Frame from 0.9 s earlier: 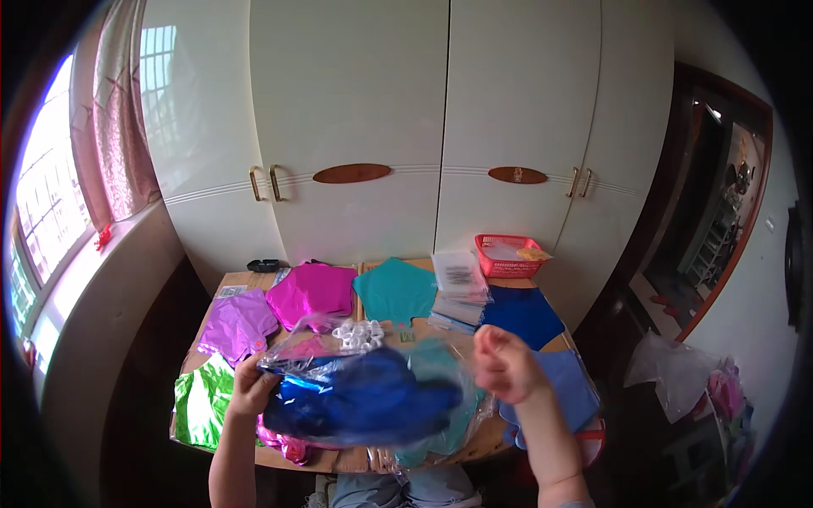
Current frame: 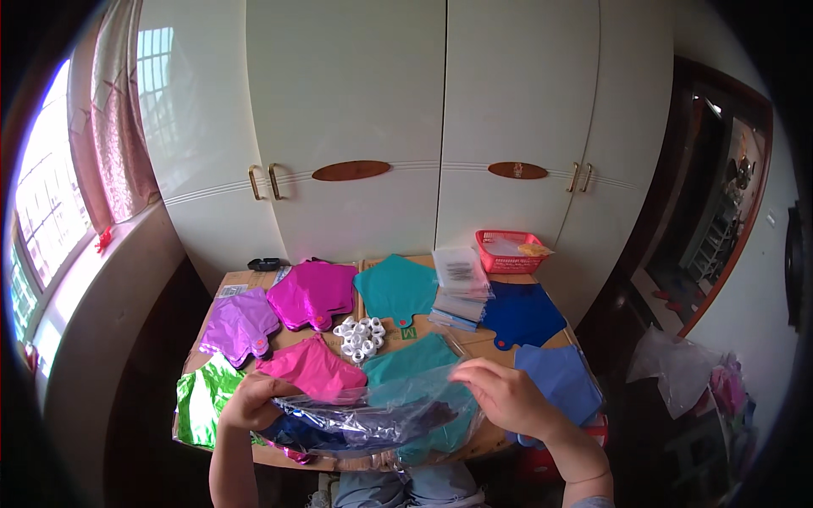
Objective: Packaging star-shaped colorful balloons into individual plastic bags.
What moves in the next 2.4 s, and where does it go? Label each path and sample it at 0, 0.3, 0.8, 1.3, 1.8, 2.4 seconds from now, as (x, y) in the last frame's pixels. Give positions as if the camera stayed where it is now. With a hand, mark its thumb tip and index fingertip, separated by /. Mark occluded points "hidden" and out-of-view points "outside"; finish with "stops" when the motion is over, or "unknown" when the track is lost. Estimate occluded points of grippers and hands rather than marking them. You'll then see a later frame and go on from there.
stack of shiny blue star balloons: (356, 424) (361, 429) (367, 429) (382, 418) (376, 416) (450, 358)
large clear plastic bag: (375, 413) (376, 424) (386, 422) (404, 409) (406, 411) (414, 372)
left hand: (282, 402)/(298, 396) (289, 407)/(310, 400) (305, 405)/(327, 395) (344, 397)/(364, 382) (366, 397)/(378, 376) (328, 358)/(331, 345)
right hand: (465, 392)/(454, 381) (448, 429)/(436, 400) (411, 435)/(403, 407) (414, 406)/(390, 377) (417, 423)/(404, 392) (510, 347)/(502, 322)

